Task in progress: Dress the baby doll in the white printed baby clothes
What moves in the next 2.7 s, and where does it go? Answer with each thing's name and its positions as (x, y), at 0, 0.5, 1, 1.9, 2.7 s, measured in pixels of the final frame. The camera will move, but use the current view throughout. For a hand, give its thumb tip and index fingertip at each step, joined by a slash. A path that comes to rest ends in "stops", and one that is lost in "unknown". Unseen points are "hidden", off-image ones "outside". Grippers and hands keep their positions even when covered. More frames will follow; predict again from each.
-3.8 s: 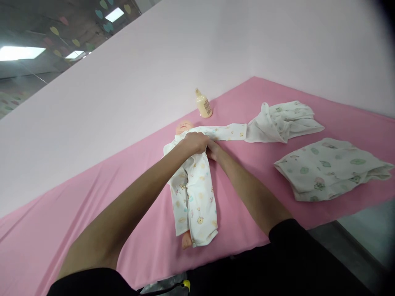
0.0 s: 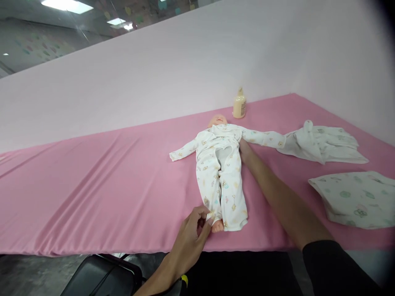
white printed baby pants: (222, 181) (221, 181) (221, 181) (222, 189) (222, 194)
left hand: (210, 217)/(210, 216) (206, 230)/(208, 234) (212, 237)/(224, 231) (197, 143)/(193, 143) (199, 137)/(194, 140)

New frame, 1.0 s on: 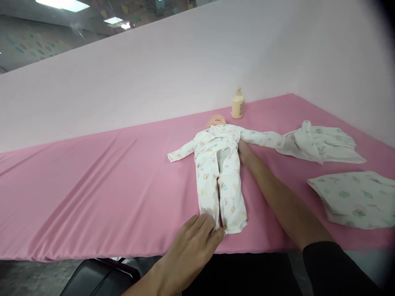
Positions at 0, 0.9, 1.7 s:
white printed baby pants: (220, 183) (221, 191) (221, 195)
left hand: (212, 240)/(224, 234) (196, 144)/(191, 144) (197, 138)/(193, 141)
right hand: (231, 132)/(229, 140) (241, 140)/(242, 142) (207, 151)/(207, 149)

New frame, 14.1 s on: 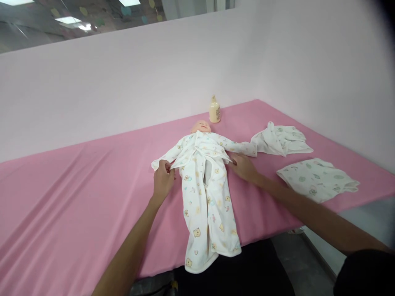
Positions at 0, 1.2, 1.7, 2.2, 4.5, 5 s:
white printed baby shirt: (201, 146) (201, 145) (201, 145) (201, 145) (198, 152) (196, 153)
left hand: (174, 169)/(171, 168) (193, 165)/(192, 157) (185, 182)/(189, 177) (184, 177)/(190, 166) unknown
right hand: (229, 161)/(236, 164) (215, 158)/(216, 160) (219, 157)/(218, 159) (223, 164)/(224, 169) (214, 146)/(205, 156) (209, 149)/(202, 155)

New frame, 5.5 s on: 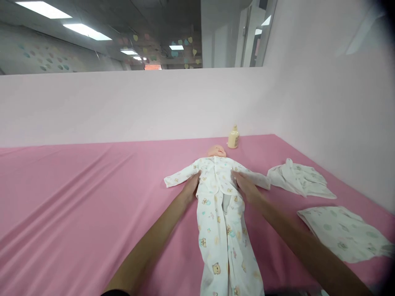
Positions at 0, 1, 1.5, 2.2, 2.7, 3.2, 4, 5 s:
left hand: (204, 170)/(208, 175) (211, 163)/(211, 163) (212, 163)/(212, 163) (216, 158)/(216, 162) (216, 159)/(218, 160) (213, 162)/(214, 162) (215, 163)/(217, 165) (217, 164)/(215, 167)

